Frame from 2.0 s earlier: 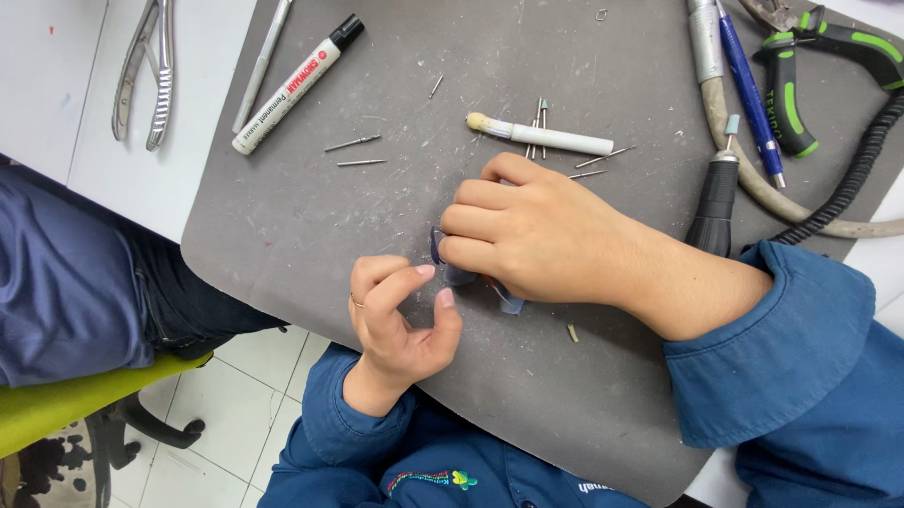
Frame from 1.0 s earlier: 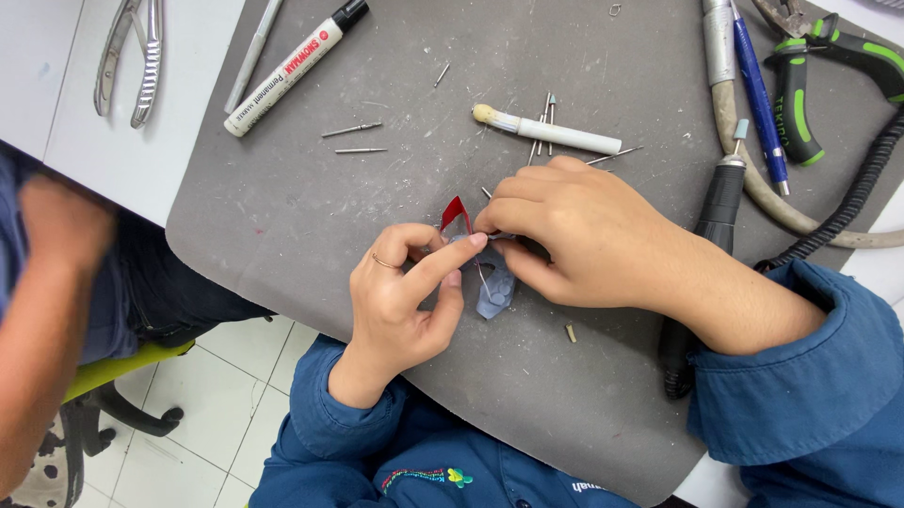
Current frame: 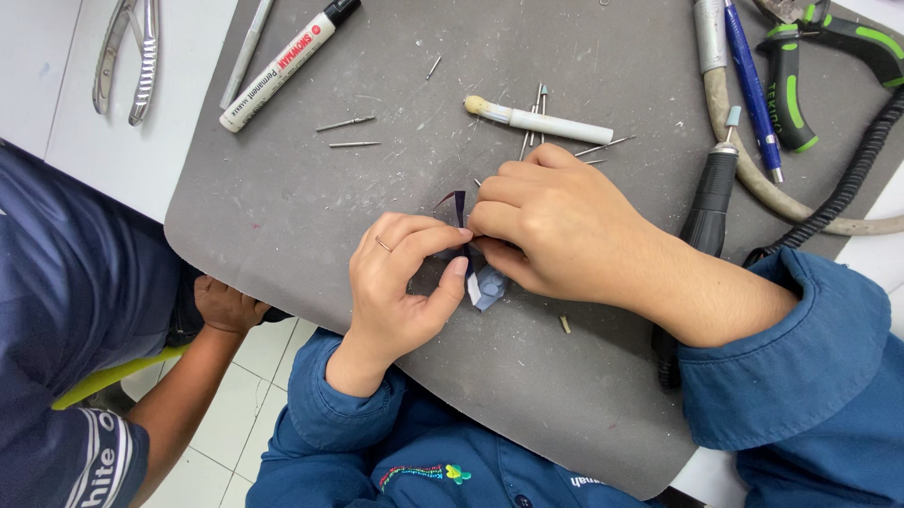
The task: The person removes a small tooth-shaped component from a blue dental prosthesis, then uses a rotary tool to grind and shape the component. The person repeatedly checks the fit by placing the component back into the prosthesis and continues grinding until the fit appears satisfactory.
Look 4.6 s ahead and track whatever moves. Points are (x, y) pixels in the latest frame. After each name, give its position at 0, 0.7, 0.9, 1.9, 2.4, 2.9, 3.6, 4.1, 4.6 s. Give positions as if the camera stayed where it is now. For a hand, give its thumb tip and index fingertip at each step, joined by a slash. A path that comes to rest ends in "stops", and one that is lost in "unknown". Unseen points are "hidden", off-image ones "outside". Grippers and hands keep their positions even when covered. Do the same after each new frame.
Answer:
blue dental arch model: (487, 282) (486, 268) (486, 269) (488, 267) (490, 274) (479, 252) (473, 226) (465, 221) (439, 251)
small tooth-shaped crown: (486, 226) (486, 226) (486, 226) (486, 226) (486, 226) (486, 226) (486, 226) (462, 221) (462, 282)
blue and red articulating paper strip: (463, 240) (457, 215) (457, 213) (454, 215) (458, 216) (462, 224) (453, 195) (441, 208) (419, 287)
left hand: (459, 255)/(458, 232) (462, 234)/(454, 200) (463, 235)/(452, 200) (459, 239)/(453, 212) (463, 239)/(448, 205) (436, 247)/(428, 206) (441, 225)/(427, 192) (434, 228)/(419, 200) (417, 255)/(407, 254)
right hand: (485, 254)/(482, 236) (477, 236)/(485, 225) (478, 235)/(488, 225) (484, 234)/(481, 219) (482, 242)/(484, 226) (487, 239)/(497, 231) (489, 218)/(476, 180) (461, 241)/(458, 182) (446, 272)/(420, 215)

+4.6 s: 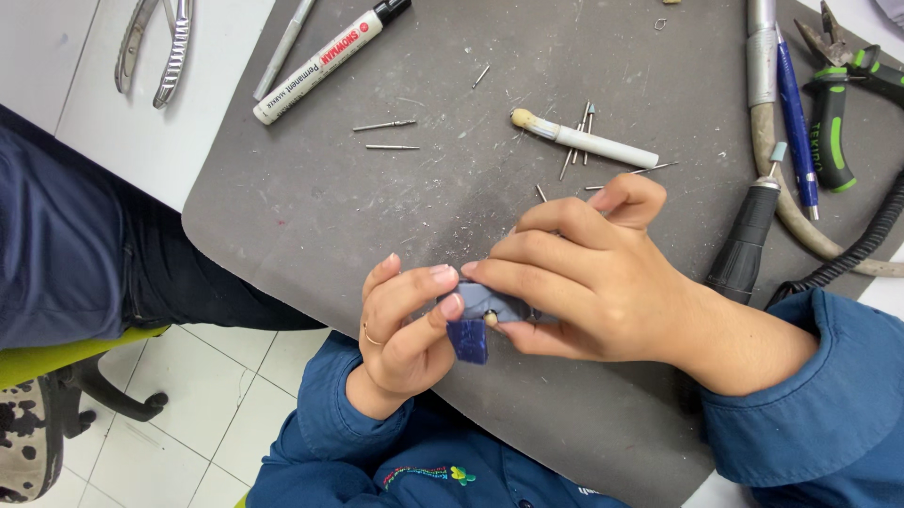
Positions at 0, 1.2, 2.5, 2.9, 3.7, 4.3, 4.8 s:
blue dental arch model: (487, 302) (477, 291) (487, 273) (482, 275) (492, 254) (496, 288) (501, 272)
small tooth-shaped crown: (490, 319) (495, 325) (499, 296) (503, 285) hidden hidden (516, 276)
blue and red articulating paper strip: (468, 339) (478, 352) (437, 362) (401, 211) (419, 182) stops
left hand: (457, 297)/(456, 302) (477, 327)/(455, 347) (446, 342)/(415, 354) (417, 265)/(353, 225) (486, 261)/(464, 224) (494, 286)/(473, 253) (496, 270)/(477, 236)
right hand: (496, 326)/(477, 270) (510, 312)/(495, 269) (502, 300)/(498, 240) (503, 300)/(479, 233) (515, 246)/(506, 230) (511, 284)/(507, 268) (525, 282)/(522, 264)

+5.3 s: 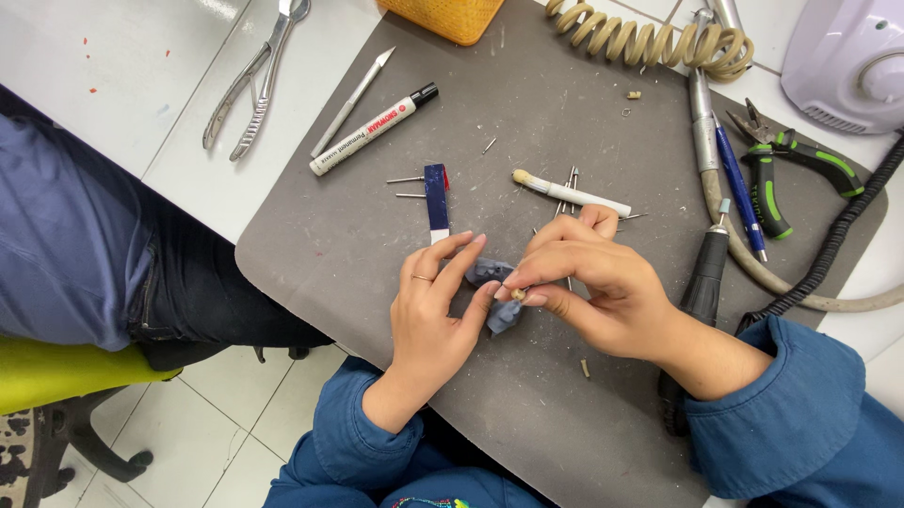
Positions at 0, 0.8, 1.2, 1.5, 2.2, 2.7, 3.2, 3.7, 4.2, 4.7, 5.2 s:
blue dental arch model: (497, 294) (513, 343) stops
small tooth-shaped crown: (518, 295) (552, 340) (572, 298) (567, 213) (560, 246) (555, 270) (567, 278) stops
black rotary tool handpiece: (701, 294) (701, 294) (701, 294) (701, 294) (721, 391) (704, 397) (659, 406) (658, 406) (662, 408) (661, 408) (666, 415)
left hand: (489, 287)/(475, 244) (522, 333)/(551, 322) (554, 296)/(577, 283) (549, 229)/(568, 216) (548, 251)/(562, 239) (544, 272)/(560, 260) (555, 278)/(574, 271) stops
right hand: (525, 304)/(515, 287) (559, 357)/(554, 347) (685, 314)/(684, 303) (735, 300)/(713, 255) (644, 329)/(704, 281) (635, 357)/(674, 303) (595, 380)/(631, 341) (594, 371)/(623, 333) (594, 373)/(624, 333) (594, 375)/(625, 334) (601, 380)/(629, 338)

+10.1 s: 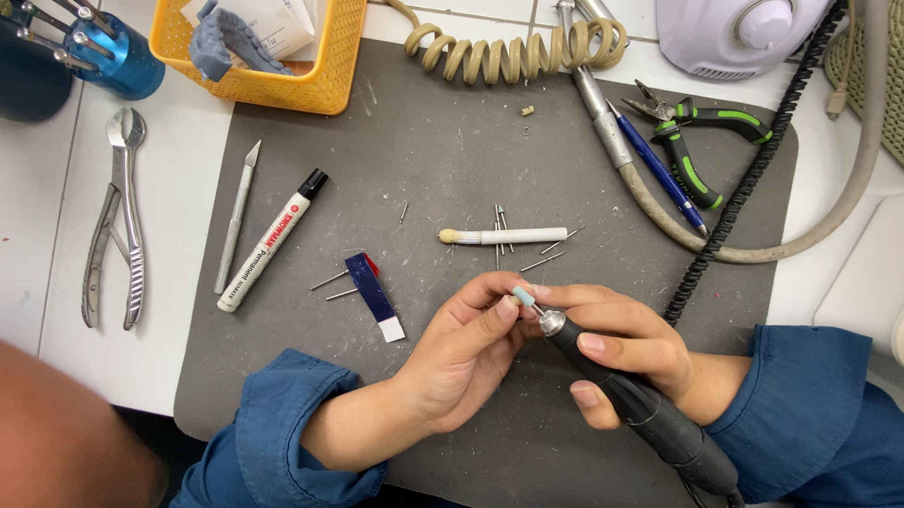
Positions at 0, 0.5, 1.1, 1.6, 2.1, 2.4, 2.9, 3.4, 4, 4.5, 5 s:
small tooth-shaped crown: (514, 299) (514, 300) (514, 299) (512, 298) (518, 299) (517, 301) (534, 264) (520, 297) (533, 320) (487, 211) (502, 217)
black rotary tool handpiece: (638, 401) (640, 406) (634, 409) (635, 405) (647, 403) (645, 402) (635, 354) (639, 386) (635, 412) (666, 316) (662, 322)
left hand: (502, 302)/(522, 293) (506, 303)/(523, 293) (504, 301)/(520, 291) (502, 302)/(519, 292) (508, 308)/(521, 293) (510, 307)/(521, 290) (522, 272)/(539, 252) (518, 305)/(505, 282) (535, 309)/(521, 297) (490, 235)/(488, 213) (497, 227)/(492, 206)
right hand: (572, 386)/(587, 348) (574, 383)/(590, 345) (571, 386)/(585, 348) (570, 387)/(586, 350) (581, 386)/(602, 345) (582, 389)/(598, 347) (591, 347)/(613, 301) (593, 383)/(609, 327) (574, 401)/(594, 357) (605, 256)/(623, 216) (602, 268)/(618, 225)

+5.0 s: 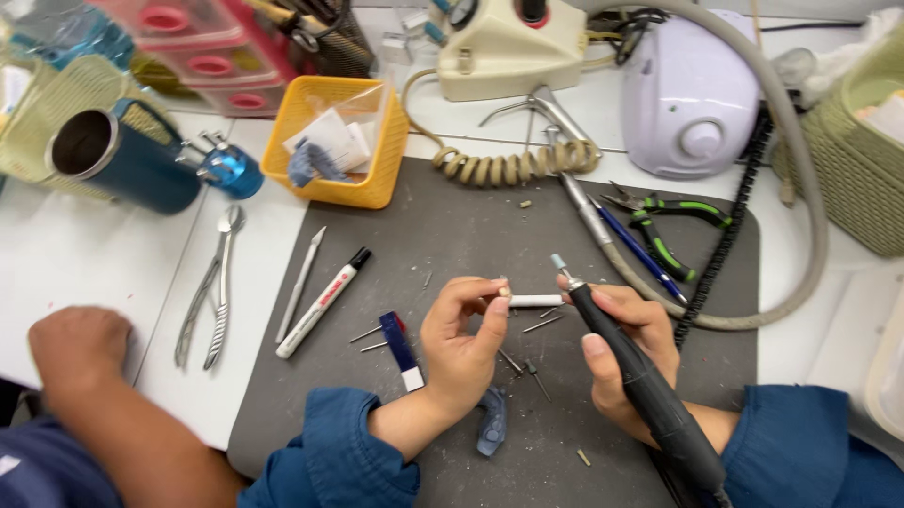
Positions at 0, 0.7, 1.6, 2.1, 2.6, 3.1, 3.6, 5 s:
small tooth-shaped crown: (504, 292) (513, 254) (519, 288) (514, 326) (537, 390) (543, 402) (541, 400) (538, 396)
black rotary tool handpiece: (647, 388) (630, 321) (635, 368) (646, 413) (680, 485) (700, 480) (696, 480) (695, 447)
left hand: (501, 300)/(496, 282) (510, 267)/(504, 250) (519, 297)/(508, 285) (518, 334)/(504, 323) (537, 392)/(534, 375) (545, 409)/(544, 389) (543, 403)/(542, 384) (544, 406)/(531, 383)
right hand: (590, 337)/(601, 300) (587, 285)/(602, 261) (579, 321)/(591, 283) (584, 371)/(602, 327) (619, 476)/(629, 424) (638, 478)/(624, 427) (630, 470)/(612, 423) (636, 426)/(626, 379)

